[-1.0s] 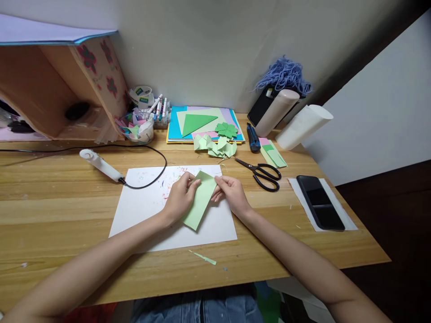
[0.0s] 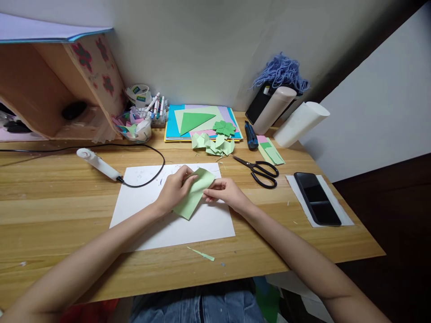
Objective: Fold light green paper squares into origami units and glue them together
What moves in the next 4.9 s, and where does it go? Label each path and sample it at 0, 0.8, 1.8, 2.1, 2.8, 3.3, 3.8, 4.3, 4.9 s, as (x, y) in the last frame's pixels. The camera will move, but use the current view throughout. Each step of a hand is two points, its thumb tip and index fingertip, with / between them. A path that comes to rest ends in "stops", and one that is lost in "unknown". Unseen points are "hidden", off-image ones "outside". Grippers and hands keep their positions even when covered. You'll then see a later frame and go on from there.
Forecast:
light green paper square: (194, 194) (192, 194) (205, 162) (203, 161) (201, 168) (209, 159) (196, 172) (208, 165) (202, 169)
left hand: (195, 177)/(192, 181) (195, 176)/(191, 180) (174, 157)/(194, 170) (199, 179)/(205, 179) (191, 179)/(191, 183) (190, 175)/(192, 176) (195, 185)/(194, 190) (185, 168)/(189, 172) (195, 178)/(196, 186)
right hand: (205, 192)/(205, 194) (211, 184)/(211, 185) (220, 170)/(219, 174) (217, 172)/(216, 175) (214, 175)/(216, 180) (222, 169)/(221, 172) (207, 183)/(208, 187) (216, 175)/(215, 176) (212, 184)/(210, 185)

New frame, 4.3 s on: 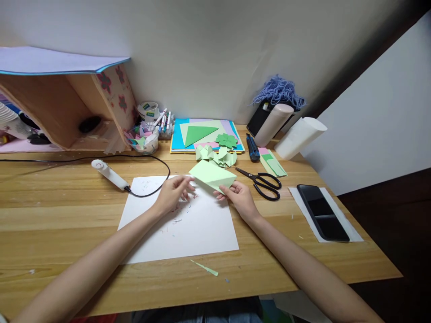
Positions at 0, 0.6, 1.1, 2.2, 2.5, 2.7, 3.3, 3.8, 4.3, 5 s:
light green paper square: (212, 176) (206, 180) (199, 185) (199, 185) (200, 193) (205, 195) (209, 186) (207, 189) stops
left hand: (190, 179)/(193, 182) (200, 189)/(200, 196) (201, 188)/(207, 183) (194, 186)/(193, 178) (200, 191)/(198, 183) (201, 194)/(203, 187) (197, 188)/(203, 182) (204, 191)/(203, 188) (203, 190)/(202, 190) (199, 185)/(201, 188)
right hand: (220, 186)/(218, 187) (216, 195)/(213, 196) (212, 202)/(218, 207) (212, 200)/(211, 190) (222, 200)/(211, 192) (217, 204)/(214, 202) (219, 189)/(219, 190) (221, 186)/(226, 190) (222, 185)/(222, 182) (222, 186)/(233, 191)

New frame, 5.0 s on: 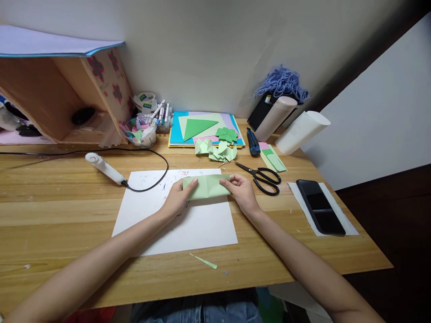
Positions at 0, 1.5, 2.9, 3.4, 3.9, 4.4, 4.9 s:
left hand: (198, 180)/(200, 183) (199, 182)/(200, 188) (200, 185)/(195, 194) stops
right hand: (222, 181)/(233, 186) (222, 182)/(230, 187) (204, 196)/(204, 195) (211, 187)/(208, 198) (212, 187)/(208, 192) (217, 182)/(216, 189) (210, 190)/(208, 192)

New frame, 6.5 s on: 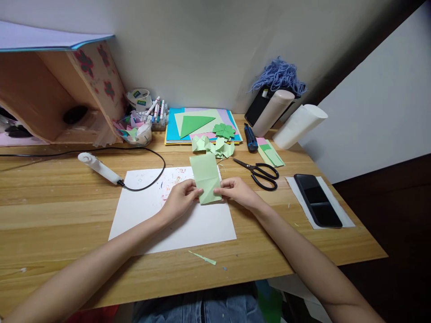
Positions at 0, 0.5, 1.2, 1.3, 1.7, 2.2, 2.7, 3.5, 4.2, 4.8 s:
left hand: (205, 190)/(205, 190) (205, 191)/(204, 184) (207, 191)/(206, 184) (206, 191)/(206, 184) (202, 189)/(203, 187) (201, 192)/(203, 189) (211, 191)/(210, 200) (205, 189)/(199, 202) (205, 189)/(201, 202) (201, 189)/(194, 196)
right hand: (216, 191)/(220, 197) (211, 187)/(216, 194) (209, 187)/(215, 195) (209, 187)/(216, 195) (207, 194)/(213, 196) (208, 190)/(207, 190) (209, 189)/(208, 197) (231, 177)/(233, 179) (217, 183)/(216, 183) (218, 188)/(217, 186)

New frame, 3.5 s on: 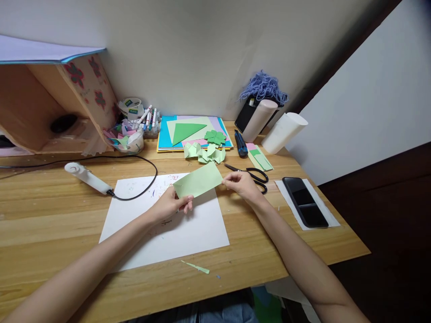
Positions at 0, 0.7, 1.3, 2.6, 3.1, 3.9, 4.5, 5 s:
left hand: (196, 196)/(191, 209) (196, 196)/(193, 210) (192, 196)/(186, 203) (183, 181)/(184, 186) (183, 183)/(183, 187) (183, 182)/(181, 187) stops
right hand: (222, 183)/(224, 185) (208, 190)/(208, 189) (209, 194)/(209, 192) (213, 181)/(205, 187) (211, 187)/(206, 190) (207, 189)/(201, 190) (209, 192)/(202, 195) (209, 193)/(198, 196)

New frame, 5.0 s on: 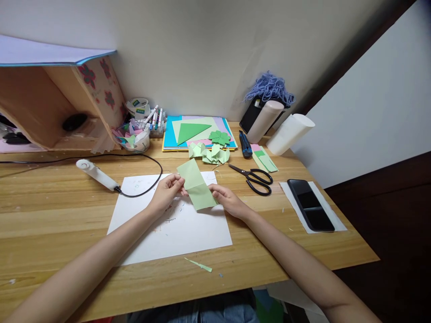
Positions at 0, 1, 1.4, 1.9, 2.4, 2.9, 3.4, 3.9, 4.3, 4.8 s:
left hand: (186, 179)/(184, 184) (183, 177)/(183, 181) (194, 187)/(194, 176) (186, 184)/(186, 170) (202, 213)/(204, 197) (196, 200)/(199, 200) (192, 193)/(185, 194) (192, 193)/(182, 194) (192, 192)/(183, 191) (194, 204)/(207, 198)
right hand: (213, 192)/(203, 195) (214, 189)/(202, 192) (206, 197)/(207, 183) (215, 188)/(218, 168) (224, 194)/(210, 188) (216, 202)/(218, 200) (216, 190)/(221, 195) (215, 189)/(218, 194) (216, 189)/(222, 193) (215, 188)/(225, 191)

